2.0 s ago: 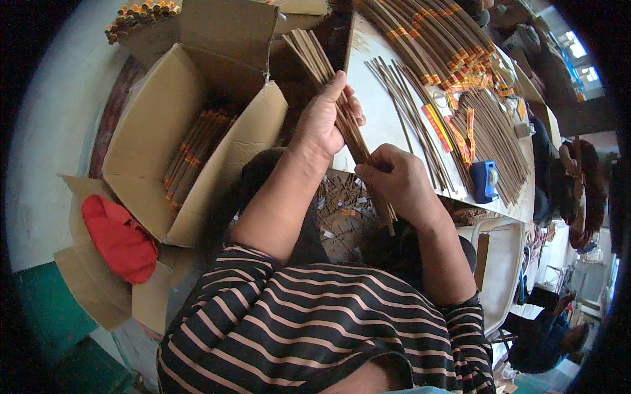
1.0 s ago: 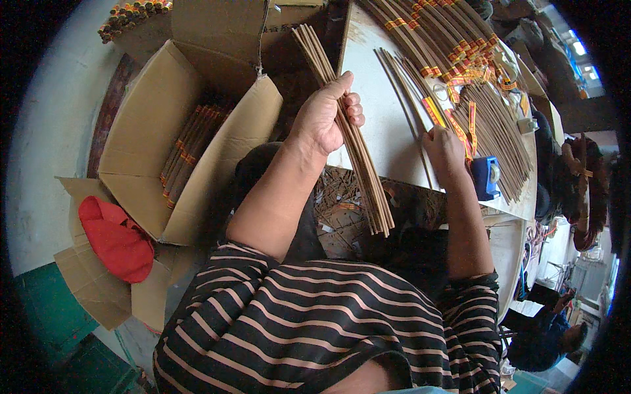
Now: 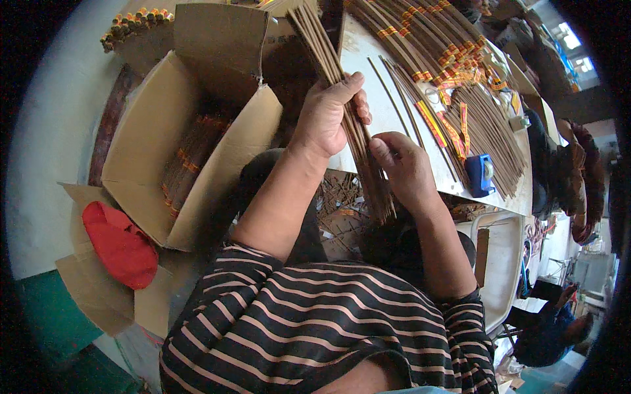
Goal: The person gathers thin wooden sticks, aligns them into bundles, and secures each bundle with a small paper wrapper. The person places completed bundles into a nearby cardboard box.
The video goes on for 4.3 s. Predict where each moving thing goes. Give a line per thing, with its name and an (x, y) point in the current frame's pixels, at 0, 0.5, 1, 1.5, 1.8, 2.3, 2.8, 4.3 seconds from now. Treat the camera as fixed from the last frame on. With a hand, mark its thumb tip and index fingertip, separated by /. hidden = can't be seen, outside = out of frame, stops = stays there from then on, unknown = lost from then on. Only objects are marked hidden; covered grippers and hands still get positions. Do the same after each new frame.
bundle of thin wooden sticks: (350, 113) (400, 75) (376, 111) (353, 120) (348, 119) (360, 134) (358, 142) (355, 139)
left hand: (358, 72)/(357, 83) (434, 90)/(421, 87) (385, 67)/(389, 82) (361, 84)/(358, 91) (359, 81)/(354, 94) (371, 87)/(367, 102) (359, 76)/(360, 94) (362, 78)/(353, 103)
right hand: (375, 143)/(376, 144) (410, 151)/(406, 153) (366, 181)/(366, 177) (346, 183)/(357, 182) (340, 184)/(349, 183) (345, 185)/(356, 187) (348, 194)/(356, 196) (341, 184)/(355, 184)

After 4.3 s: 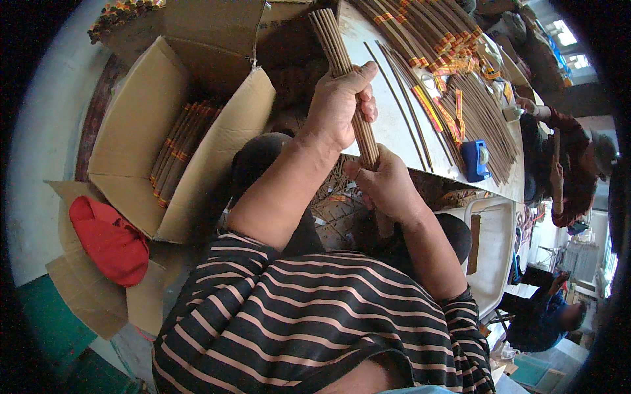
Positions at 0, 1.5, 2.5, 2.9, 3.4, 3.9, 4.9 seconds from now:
bundle of thin wooden sticks: (359, 120) (351, 114) (353, 109) (355, 110) (347, 112) stops
single thin wooden stick: hidden hidden hidden (417, 102) (360, 83) (350, 85) hidden
left hand: (369, 59)/(358, 83) (350, 51)/(344, 76) (341, 49)/(349, 74) (346, 49)/(350, 77) (330, 49)/(340, 75) (329, 53)/(341, 76) (341, 52)/(343, 76)
right hand: (343, 166)/(357, 167) (343, 168)/(354, 172) (416, 137)/(420, 142) (421, 130)/(427, 133) (383, 168)/(383, 136) (378, 175)/(383, 141) (376, 178)/(374, 145)

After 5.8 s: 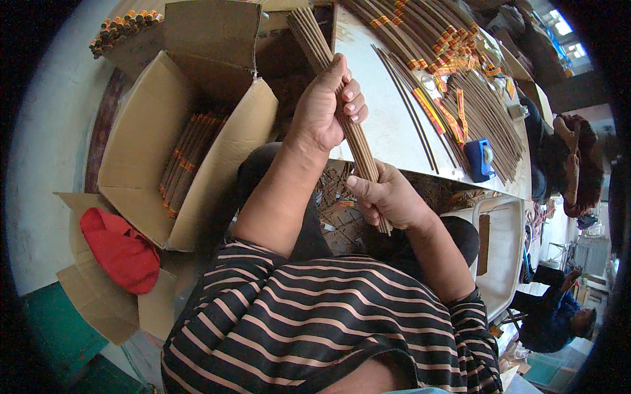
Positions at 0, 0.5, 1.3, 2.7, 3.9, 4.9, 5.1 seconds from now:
bundle of thin wooden sticks: (348, 120) (382, 88) (418, 79) (416, 70) (402, 66) (420, 83) (421, 73)
left hand: (338, 56)/(344, 81) (429, 54)/(410, 61) (455, 86)/(441, 95) (492, 38)/(480, 45) (452, 23)/(434, 37) (466, 135)/(449, 131) (462, 136)/(445, 133)
right hand: (350, 181)/(355, 183) (366, 153)/(376, 147) (387, 106)/(397, 82) (383, 107)/(393, 106) (379, 152)/(386, 156) (393, 177)/(402, 146) (390, 180)/(404, 149)

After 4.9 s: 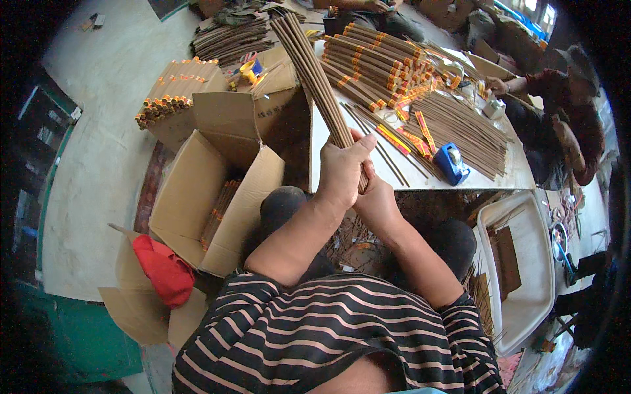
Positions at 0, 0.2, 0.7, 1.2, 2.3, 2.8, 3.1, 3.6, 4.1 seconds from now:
bundle of thin wooden sticks: (333, 118) (333, 112) (330, 127) (393, 180) (393, 154) (363, 137) (391, 124) (392, 165) (363, 159)
left hand: (372, 137)/(361, 140) (372, 139)/(361, 143) (364, 143)/(354, 146) (400, 214)/(387, 215) (381, 188)/(387, 174) (369, 155)/(369, 140) (380, 158)/(381, 141) (396, 208)/(387, 207) (376, 182)/(369, 186)
right hand: (339, 187)/(350, 167) (337, 189)/(353, 169) (352, 218)/(353, 201) (395, 129)/(398, 154) (379, 132)/(386, 145) (343, 125)/(352, 120) (368, 111)/(373, 121) (381, 127)/(390, 143) (434, 97)/(435, 101)

